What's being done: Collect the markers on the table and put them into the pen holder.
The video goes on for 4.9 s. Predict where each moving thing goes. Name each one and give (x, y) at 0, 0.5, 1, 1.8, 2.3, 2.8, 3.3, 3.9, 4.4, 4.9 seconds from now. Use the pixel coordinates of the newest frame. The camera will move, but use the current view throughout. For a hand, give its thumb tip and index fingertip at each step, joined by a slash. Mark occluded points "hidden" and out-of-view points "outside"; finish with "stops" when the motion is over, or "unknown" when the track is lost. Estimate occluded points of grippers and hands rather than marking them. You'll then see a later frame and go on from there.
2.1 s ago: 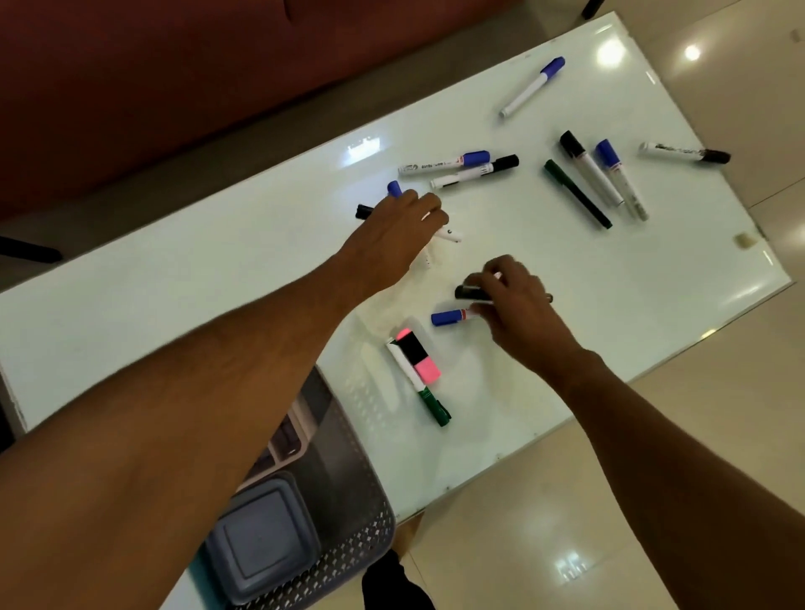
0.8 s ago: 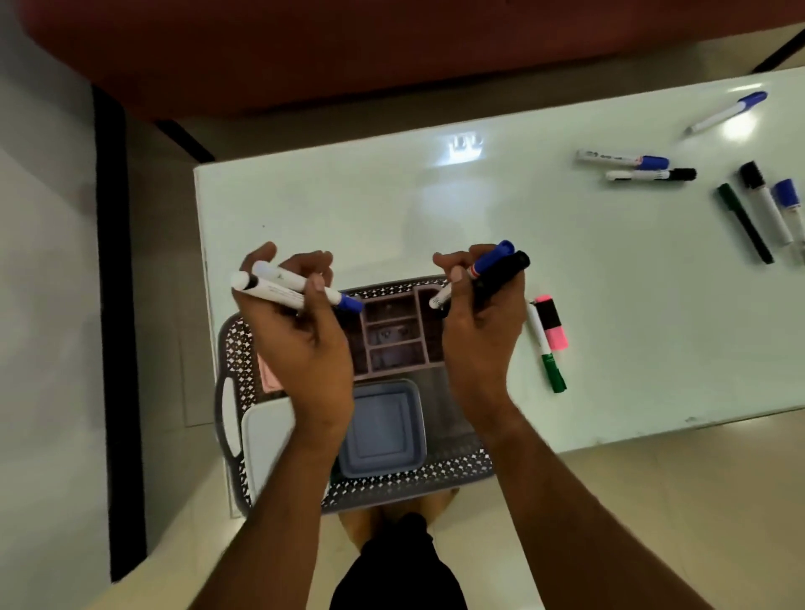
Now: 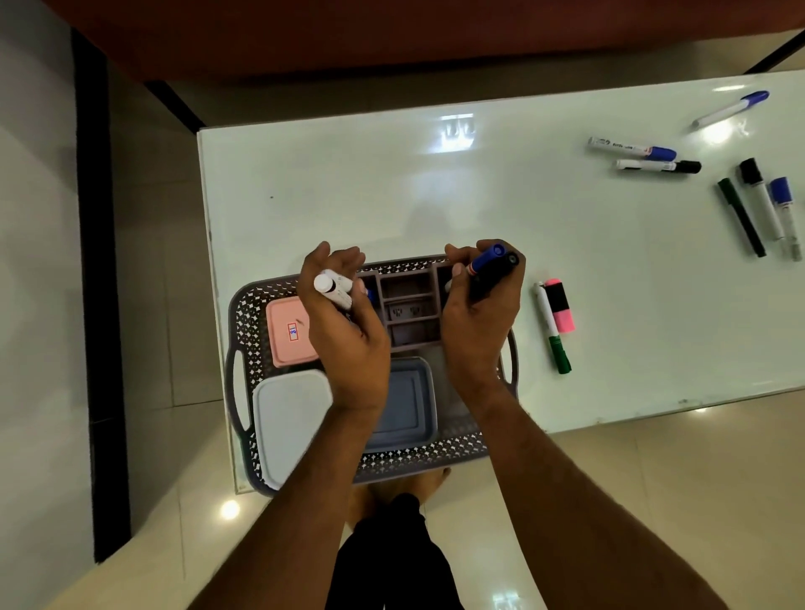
pair of white markers with blue and black caps: (342, 289) (359, 295) (358, 288) stops
blue-capped marker and black marker pair: (487, 268) (468, 267) stops
pair of white markers with blue and black caps: (646, 157) (646, 157) (646, 157) (646, 157) (655, 160) (667, 155) (672, 160) (535, 177) (328, 316) (353, 321)
dark green marker and black-capped marker pair: (752, 209) (752, 209) (752, 209) (752, 209) (752, 209) (765, 185) (740, 193) (679, 183) (513, 281) (474, 297)
left hand: (349, 286)/(319, 253) (368, 293)/(336, 258) (376, 288)/(340, 255) (720, 147)/(709, 129) (648, 145)/(657, 135) (687, 153)/(681, 140) (675, 168)/(677, 160) (578, 158)/(546, 145) (351, 305)/(311, 293) (367, 320)/(329, 297)
right hand: (464, 269)/(480, 250) (453, 282)/(489, 244) (443, 268)/(469, 238) (745, 195)/(748, 178) (783, 182)/(770, 177) (775, 187)/(774, 177) (745, 205)/(738, 204) (671, 179)/(671, 160) (498, 280)/(508, 263) (454, 310)/(469, 282)

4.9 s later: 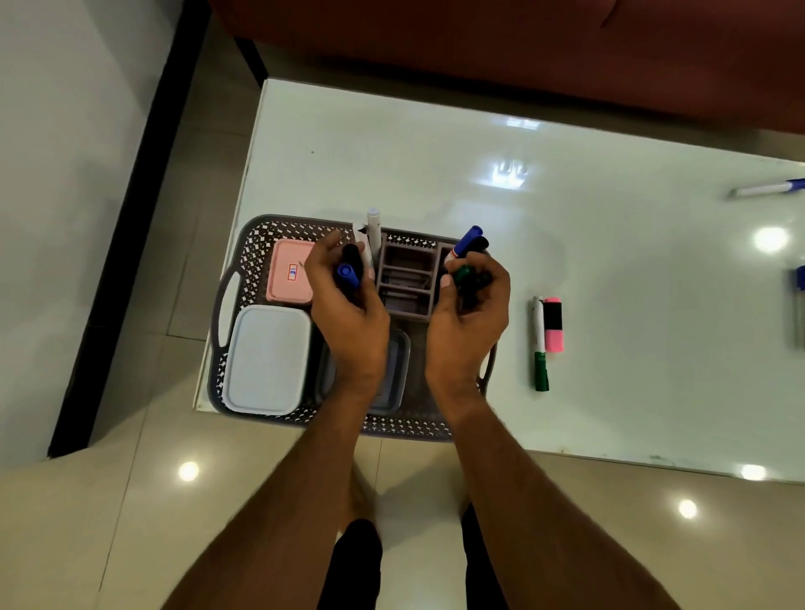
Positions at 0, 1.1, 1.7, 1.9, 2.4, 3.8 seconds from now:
blue-capped white marker: (800, 306) (800, 306) (800, 306) (800, 306) outside (570, 228)
blue-capped white marker: (772, 189) (772, 189) (772, 189) (772, 189) (772, 189) (590, 219)
black-capped white marker: outside outside outside outside outside (670, 278)
left hand: (362, 270)/(333, 237) (453, 262)/(423, 233) outside outside outside (579, 248)/(570, 235)
right hand: (446, 286)/(467, 262) (560, 294)/(587, 277) outside outside outside (678, 292)/(666, 290)

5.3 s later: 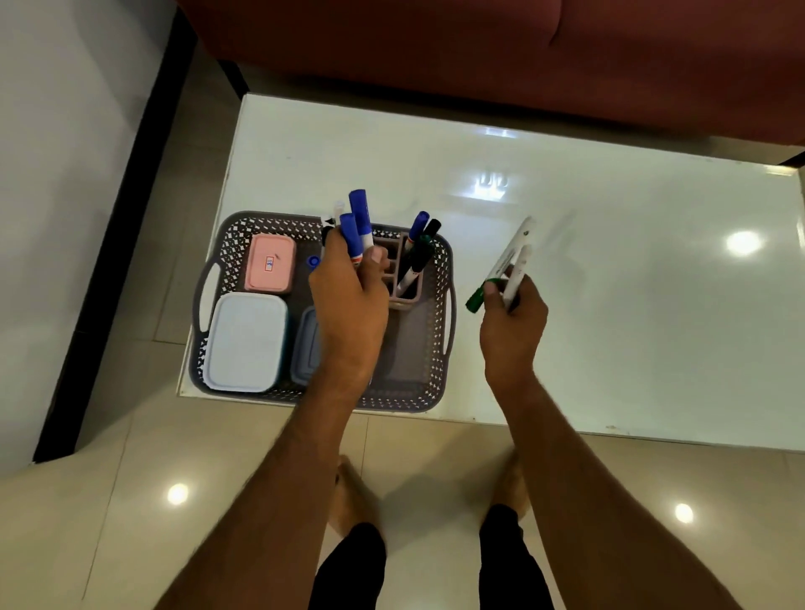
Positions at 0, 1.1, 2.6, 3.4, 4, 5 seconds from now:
blue-capped white marker: (355, 247) (321, 227) (362, 284) stops
blue-capped white marker: (364, 226) (335, 217) (383, 282) (394, 282) stops
black-capped white marker: (514, 280) (415, 211) (376, 195) (373, 211) (368, 200) (372, 217)
green-capped white marker: (501, 264) (403, 197) (365, 194) (372, 184) (357, 203) (370, 220)
left hand: (372, 243)/(363, 235) (339, 237)/(318, 176) (389, 296)/(368, 250) (388, 286)/(378, 269) stops
right hand: (490, 289)/(490, 286) (393, 235)/(401, 198) (380, 234)/(362, 216) (382, 244)/(363, 229) (352, 245)/(359, 212) (377, 246)/(361, 231)

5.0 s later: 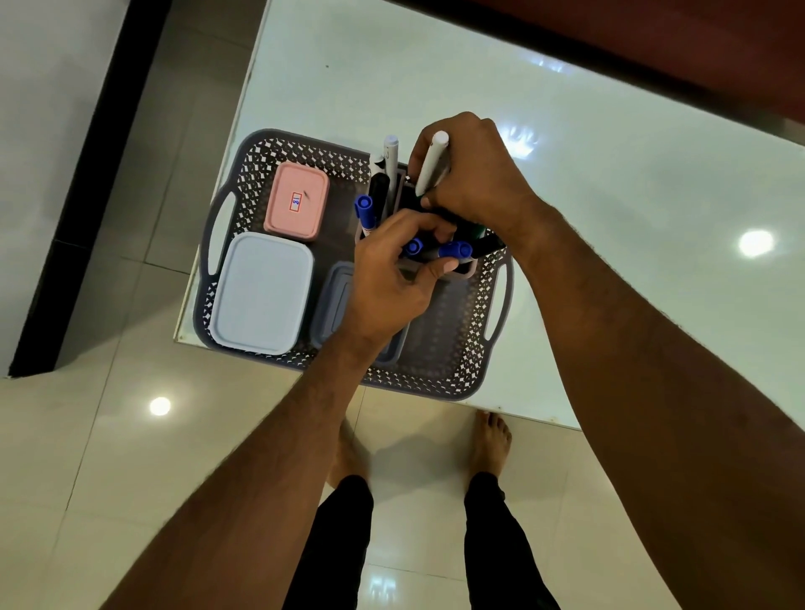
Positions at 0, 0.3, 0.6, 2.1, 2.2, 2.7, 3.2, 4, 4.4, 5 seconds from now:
black-capped white marker: (431, 163) (443, 153) (458, 162) (458, 162) (458, 162) (458, 162) (458, 162) (458, 162) (458, 162) (454, 172)
green-capped white marker: (431, 167) (434, 174) (441, 207) (441, 207) (441, 207) (441, 207) (441, 207) (441, 207) (442, 188) (443, 163)
pink and black highlighter: (571, 308) (571, 308) (571, 308) (552, 275) (556, 268) (562, 158) (433, 197) hidden hidden hidden
left hand: (443, 254)/(432, 229) (445, 256)/(435, 227) (458, 262)/(442, 222) (572, 291)/(564, 258) (573, 282)/(566, 249) (577, 176)/(581, 125) (410, 206)/(442, 169) (418, 200)/(436, 172) (454, 189)/(469, 168) (433, 157)/(444, 146)
right hand: (434, 202)/(419, 179) (430, 198)/(418, 142) (419, 180)/(439, 111) (578, 282)/(583, 264) (576, 276)/(582, 258) (588, 170)/(600, 137) (461, 204)/(449, 190) (481, 192)/(463, 180) (503, 143)/(482, 107) (485, 151)/(468, 143)

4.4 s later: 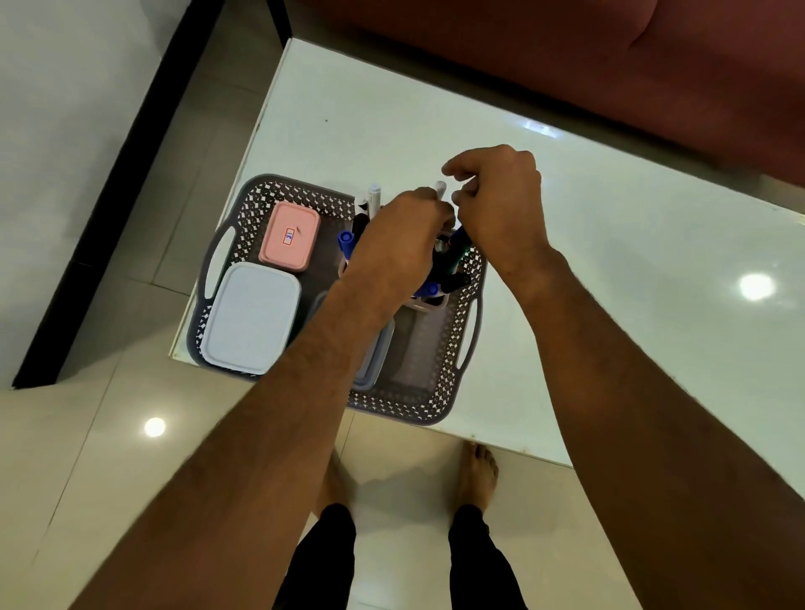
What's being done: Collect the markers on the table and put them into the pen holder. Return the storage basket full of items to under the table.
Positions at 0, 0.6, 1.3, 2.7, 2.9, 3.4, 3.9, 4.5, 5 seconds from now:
black-capped white marker: (439, 192) (431, 216) (429, 221) (442, 214) stops
green-capped white marker: (418, 228) (420, 208) (412, 198) (421, 209) stops
grey storage basket with boxes and pen holder: (337, 298) (337, 298) (337, 298) (337, 298) (337, 298) (344, 299) (354, 303) (347, 385) (269, 531)
left hand: (424, 232)/(440, 214) (405, 204)/(417, 194) (399, 188)/(419, 181) (266, 182)/(254, 146) (230, 216)/(225, 200) (229, 259)/(249, 247) (233, 269)/(258, 262) (207, 361)/(235, 353) (104, 502)/(136, 496)
right hand: (467, 194)/(449, 163) (453, 200)/(438, 192) (444, 193)/(435, 181) (499, 240)/(530, 220) (491, 294)/(519, 276) (463, 332)/(461, 308) (475, 334)/(465, 315) (489, 414)/(478, 389) (416, 579)/(411, 542)

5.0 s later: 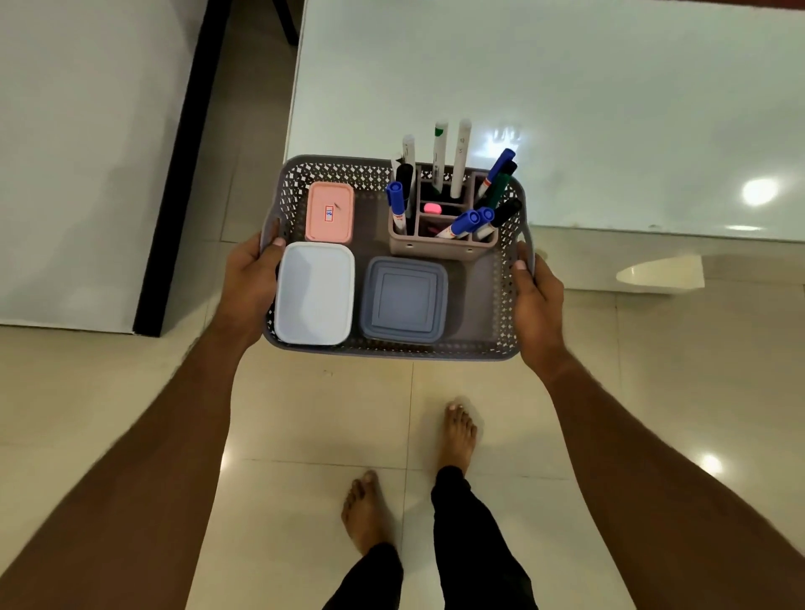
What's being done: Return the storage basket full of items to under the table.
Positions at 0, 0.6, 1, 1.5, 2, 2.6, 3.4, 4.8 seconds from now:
grey storage basket with boxes and pen holder: (399, 257) (413, 345) (410, 338) (413, 306) (410, 277) (413, 256) (415, 239) (412, 229)
left hand: (283, 238)/(303, 232) (323, 334)/(335, 328) (338, 328)/(349, 323) (355, 299)/(363, 292) (350, 266)/(361, 262) (358, 244)/(366, 248) (363, 226)/(369, 231) (398, 250)/(388, 224)
right hand: (519, 267)/(507, 250) (505, 345)/(493, 331) (486, 339)/(475, 328) (479, 306)/(471, 299) (475, 273)/(467, 267) (478, 249)/(471, 247) (480, 232)/(474, 228) (429, 251)/(441, 229)

